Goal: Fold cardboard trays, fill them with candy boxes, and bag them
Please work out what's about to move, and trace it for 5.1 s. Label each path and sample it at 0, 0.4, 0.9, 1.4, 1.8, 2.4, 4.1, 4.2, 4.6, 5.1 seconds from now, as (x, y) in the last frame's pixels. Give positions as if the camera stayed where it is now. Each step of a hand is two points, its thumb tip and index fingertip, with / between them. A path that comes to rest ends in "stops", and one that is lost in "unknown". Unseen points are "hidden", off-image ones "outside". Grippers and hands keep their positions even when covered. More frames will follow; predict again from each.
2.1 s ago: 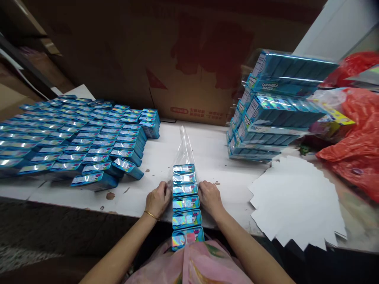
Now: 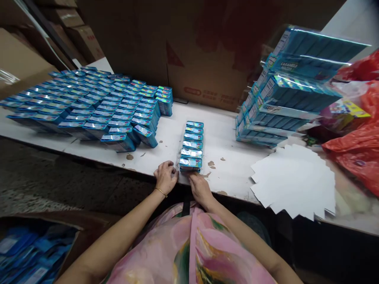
filled tray of blue candy boxes: (192, 147) (192, 146) (191, 145) (191, 145) (192, 144) (192, 146) (330, 51) (330, 59) stops
clear plastic bag: (191, 150) (192, 149) (190, 148) (190, 147) (191, 146) (192, 146) (331, 48) (331, 56) stops
white and blue cardboard tray: (293, 180) (293, 180) (293, 180) (293, 180) (293, 180) (293, 180) (293, 180) (293, 180) (288, 178) (198, 160)
left hand: (178, 172)/(175, 175) (176, 173)/(175, 175) (179, 172)/(176, 172) (178, 171)/(177, 173) (177, 173)/(180, 172) (173, 160)/(172, 161) outside/(323, 1) outside/(304, 15) (230, 146)/(227, 144) (177, 189)/(182, 171)
right hand: (192, 179)/(185, 176) (193, 182)/(188, 181) (197, 172)/(196, 157) (195, 166)/(190, 157) (200, 125)/(202, 118) (200, 121)/(205, 120) unknown

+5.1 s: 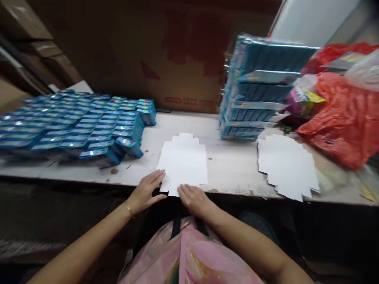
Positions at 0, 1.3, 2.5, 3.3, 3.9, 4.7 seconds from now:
left hand: (164, 195)/(167, 177) (174, 181)/(174, 185) (177, 189)/(176, 191) (182, 182)/(179, 186) (181, 179)/(183, 177) (181, 185)/(181, 183)
right hand: (184, 199)/(177, 192) (199, 191)/(194, 185) (187, 187)/(190, 190) (190, 187)/(185, 180) (195, 181)/(185, 171) (188, 182)/(185, 184)

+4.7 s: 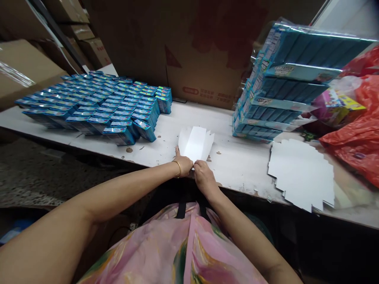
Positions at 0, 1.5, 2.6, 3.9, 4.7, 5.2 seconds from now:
white and blue cardboard tray: (195, 148) (186, 168) (185, 173) (196, 151) (197, 148) (200, 155)
left hand: (188, 171)/(188, 170) (185, 144)/(186, 145) (184, 146)/(180, 146) (185, 170)/(191, 156) (189, 159)/(187, 159) (192, 158)/(197, 156)
right hand: (195, 170)/(192, 171) (201, 147)/(196, 148) (190, 146)/(194, 142) (216, 149)/(215, 148) (204, 162)/(206, 161) unknown

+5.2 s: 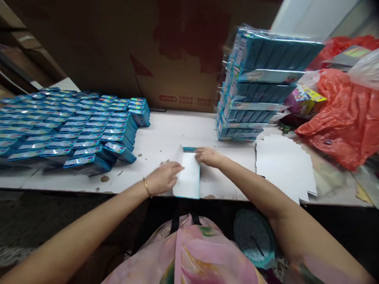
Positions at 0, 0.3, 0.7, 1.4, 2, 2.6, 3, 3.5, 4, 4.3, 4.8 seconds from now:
white and blue cardboard tray: (188, 173) (192, 164) (190, 166) (167, 175) (144, 188) (145, 186) (146, 189) (145, 180) (145, 185) (145, 194) (144, 191)
pair of blue candy boxes: (119, 148) (119, 148) (119, 148) (119, 148) (111, 155) (139, 151) (149, 158) (153, 154) stops
pair of blue candy boxes: (139, 113) (139, 113) (139, 113) (139, 113) (139, 113) (139, 113) (139, 113) (136, 117) (145, 112) (143, 173) (150, 174)
left hand: (179, 179)/(185, 174) (187, 169)/(186, 168) (182, 176)/(179, 174) (161, 170)/(160, 166) (96, 174)/(99, 170) (138, 179)/(137, 167) (137, 178)/(140, 167) (139, 180)/(135, 165) (140, 179)/(138, 166) (139, 188)/(136, 172) (144, 186)/(134, 166)

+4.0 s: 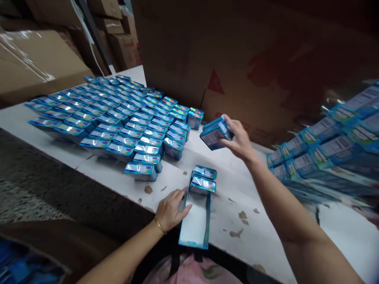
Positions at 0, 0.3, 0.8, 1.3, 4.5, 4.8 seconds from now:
white and blue cardboard tray: (196, 219) (197, 233) (198, 230) (202, 194) hidden (217, 227)
pair of blue candy boxes: (216, 133) (206, 213) (202, 206) (212, 203) stops
pair of blue candy boxes: (195, 118) (195, 118) (195, 118) (193, 119) (221, 251) (221, 251)
left hand: (189, 206)/(189, 188) (188, 218)/(188, 197) (195, 221)/(190, 191) (190, 209)/(188, 188) unknown
right hand: (217, 141)/(221, 118) (219, 232)/(214, 195) (202, 198)/(200, 172) (189, 121)/(193, 108) outside outside

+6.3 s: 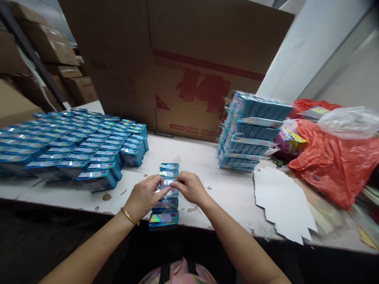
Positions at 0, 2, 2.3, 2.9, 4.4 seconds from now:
clear plastic bag: (168, 186) (170, 163) stops
left hand: (168, 187)/(164, 185) (157, 173)/(158, 170) (156, 181)/(160, 177) (157, 178)/(158, 179) (155, 189)/(153, 188)
right hand: (170, 185)/(177, 188) (180, 174)/(181, 174) (181, 179)/(181, 179) (182, 176)/(180, 180) (181, 186)/(181, 188)

